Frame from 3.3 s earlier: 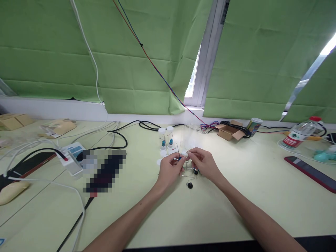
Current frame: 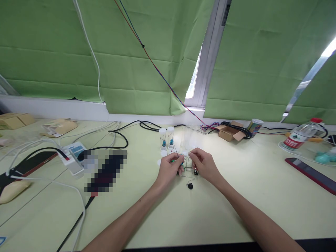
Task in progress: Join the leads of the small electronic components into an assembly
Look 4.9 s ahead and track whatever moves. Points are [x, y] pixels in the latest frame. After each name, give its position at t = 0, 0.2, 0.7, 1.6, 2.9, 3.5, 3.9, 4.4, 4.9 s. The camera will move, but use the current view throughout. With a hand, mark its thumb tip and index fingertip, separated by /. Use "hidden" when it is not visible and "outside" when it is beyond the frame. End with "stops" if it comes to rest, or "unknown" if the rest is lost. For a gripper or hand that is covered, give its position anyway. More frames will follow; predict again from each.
right hand: [190, 154]/[190, 159] [190, 153]/[192, 161] [191, 152]/[192, 160] [191, 152]/[192, 159] [191, 152]/[191, 154] [190, 153]/[193, 160] [191, 152]/[193, 160] [191, 153]/[187, 153] [191, 154]/[185, 154]

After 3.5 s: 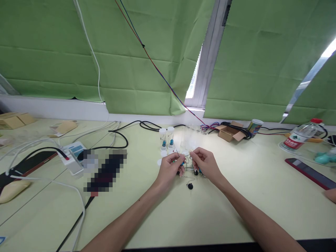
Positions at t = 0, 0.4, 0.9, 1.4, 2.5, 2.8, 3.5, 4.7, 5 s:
right hand: [190, 153]/[193, 160] [191, 152]/[193, 160] [191, 153]/[187, 153] [191, 154]/[185, 154] [190, 154]/[189, 157] [190, 153]/[190, 159] [191, 151]/[192, 160] [192, 150]/[193, 163] [192, 150]/[194, 163]

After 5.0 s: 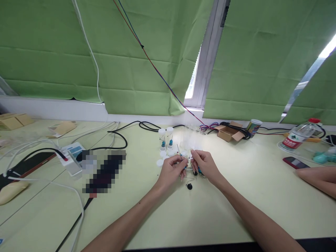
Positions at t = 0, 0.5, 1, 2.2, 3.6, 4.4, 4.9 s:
blue disc component with wire leads: [185, 167] [184, 166] [183, 165] [183, 166] [182, 165] [182, 160] [181, 162]
blue disc component with wire leads: [200, 171] [200, 172] hidden hidden [199, 171] [182, 157] [181, 157]
left hand: [188, 158]/[188, 166] [188, 160]/[187, 169] [185, 155]/[187, 162] [186, 157]/[185, 167] [185, 155]/[183, 164] [183, 156]/[182, 155] [182, 155]/[183, 155]
right hand: [191, 150]/[193, 163] [190, 150]/[193, 165] [190, 150]/[193, 165] [189, 152]/[193, 166] [193, 149]/[195, 162] [189, 161]/[189, 167] [190, 165]/[190, 170]

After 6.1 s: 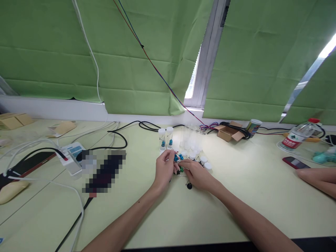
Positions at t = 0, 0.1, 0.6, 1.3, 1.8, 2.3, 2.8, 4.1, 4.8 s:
left hand: [176, 150]/[178, 155] [176, 150]/[178, 155] [177, 151]/[178, 155] [177, 152]/[177, 155] [179, 153]/[178, 156] [180, 154]/[179, 157] stops
right hand: [187, 168]/[177, 170] [187, 168]/[177, 171] [187, 167]/[176, 169] [181, 166]/[180, 164] [182, 165]/[178, 161] [183, 165]/[178, 161] [183, 163]/[179, 161] [184, 161]/[183, 159] [185, 162]/[183, 160]

